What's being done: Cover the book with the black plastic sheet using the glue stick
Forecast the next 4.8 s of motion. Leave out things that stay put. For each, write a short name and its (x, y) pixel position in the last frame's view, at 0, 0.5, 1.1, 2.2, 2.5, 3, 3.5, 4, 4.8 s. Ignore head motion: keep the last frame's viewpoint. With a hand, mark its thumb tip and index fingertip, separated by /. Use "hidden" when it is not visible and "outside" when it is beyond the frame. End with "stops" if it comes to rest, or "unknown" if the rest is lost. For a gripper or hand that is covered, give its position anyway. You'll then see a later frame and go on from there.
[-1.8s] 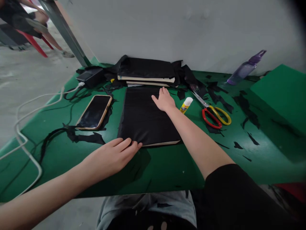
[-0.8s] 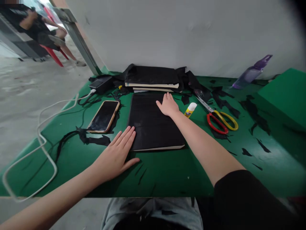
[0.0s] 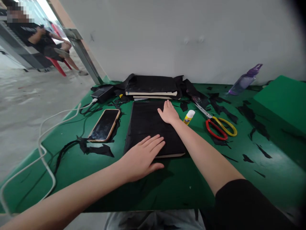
left hand: (164, 167)/(166, 144) (178, 175)/(185, 149) (182, 181)/(187, 153) (182, 184)/(188, 154) (183, 185)/(188, 154) (183, 182)/(188, 153) (183, 192)/(188, 160) (182, 167)/(182, 150) (170, 148)/(177, 132)

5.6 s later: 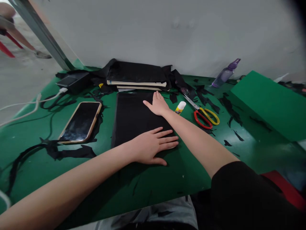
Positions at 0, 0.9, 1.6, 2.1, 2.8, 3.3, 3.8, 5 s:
yellow and white glue stick: (180, 109) (180, 109) (181, 107) (178, 108) (179, 105) (185, 103) (184, 104) (174, 106)
left hand: (168, 164)/(180, 143) (172, 173)/(180, 145) (171, 174)/(180, 146) (172, 173)/(180, 146) (172, 173)/(181, 145) (173, 146)/(176, 127) (175, 156)/(176, 134) (179, 167)/(182, 143)
right hand: (144, 100)/(156, 92) (154, 92)/(153, 82) (176, 111)/(178, 108) (176, 115)/(176, 111) (174, 108)/(175, 110) (176, 105)/(175, 107) (177, 106)/(178, 106) (146, 103)/(154, 94)

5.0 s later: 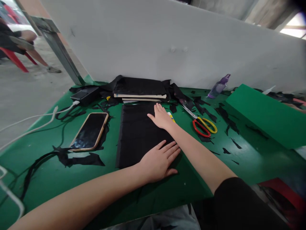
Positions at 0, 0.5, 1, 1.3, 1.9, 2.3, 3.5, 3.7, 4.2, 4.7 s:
yellow and white glue stick: (171, 118) (171, 118) (171, 118) (171, 118) (171, 118) (171, 118) (187, 119) (185, 120) (202, 123) (193, 133)
left hand: (180, 174)/(182, 150) (180, 174)/(181, 149) (159, 131)/(157, 121) (146, 127)/(139, 115) (147, 128)/(139, 115) (147, 128)/(139, 115) (137, 130)/(134, 119) (121, 127)/(119, 121) (121, 129)/(120, 123) (121, 132)/(120, 124)

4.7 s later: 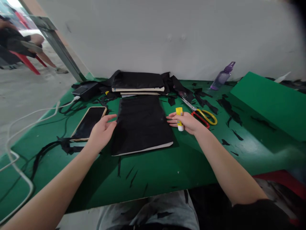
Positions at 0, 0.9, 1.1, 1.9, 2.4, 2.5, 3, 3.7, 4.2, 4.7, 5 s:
book covered in black plastic sheet: (142, 125) (145, 123) (152, 122) (174, 117) (175, 118) (175, 118) (168, 118) (154, 120) stops
yellow and white glue stick: (180, 119) (181, 118) (184, 117) (204, 111) (205, 110) (196, 112) (195, 109) (173, 113) (141, 107) (118, 102) (120, 103)
left hand: (116, 123)/(117, 116) (125, 122)/(122, 113) (134, 123)/(132, 115) (162, 123)/(161, 116) (167, 118)/(170, 118) (165, 112)/(170, 118) (148, 118)/(147, 121) (113, 135)/(104, 117) (112, 136)/(108, 120) (108, 129)/(103, 122) (107, 128)/(104, 124)
right hand: (171, 117)/(171, 116) (172, 117)/(172, 113) (177, 119)/(176, 114) (199, 112)/(201, 114) (194, 111)/(189, 105) (188, 117)/(179, 108) (185, 113)/(178, 106) (165, 110)/(159, 111) unknown

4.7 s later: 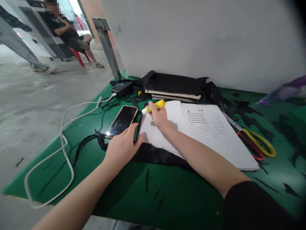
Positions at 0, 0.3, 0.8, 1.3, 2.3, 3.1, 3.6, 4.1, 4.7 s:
yellow and white glue stick: (153, 107) (155, 107) (148, 114) (147, 114) (144, 115) (146, 112) (156, 106) (143, 118) (151, 110)
left hand: (142, 135)/(137, 125) (140, 133)/(136, 127) (139, 134)/(136, 125) (144, 138)/(145, 137) (145, 139)/(143, 141) (145, 141)/(144, 141) (145, 139)/(144, 140) stops
right hand: (149, 103)/(148, 111) (150, 104)/(151, 110) (144, 113)/(148, 118) (143, 113)/(147, 118) (138, 116)/(142, 116) (139, 114)/(144, 117) (153, 103)/(153, 111) (135, 121)/(143, 123) (147, 107)/(150, 114)

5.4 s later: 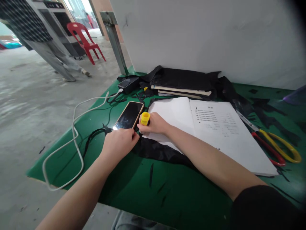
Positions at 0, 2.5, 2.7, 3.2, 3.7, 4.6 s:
yellow and white glue stick: (145, 121) (165, 96) (162, 96) (147, 105) (144, 114) (149, 102)
left hand: (134, 133)/(128, 141) (144, 136)/(145, 135) (145, 136)/(146, 138) (146, 136)/(147, 140) (145, 136)/(147, 139) (143, 137)/(146, 142)
right hand: (139, 126)/(142, 128) (162, 103)/(162, 88) (160, 102)/(156, 90) (147, 112)/(147, 103) (143, 120)/(143, 112) (148, 108)/(148, 102)

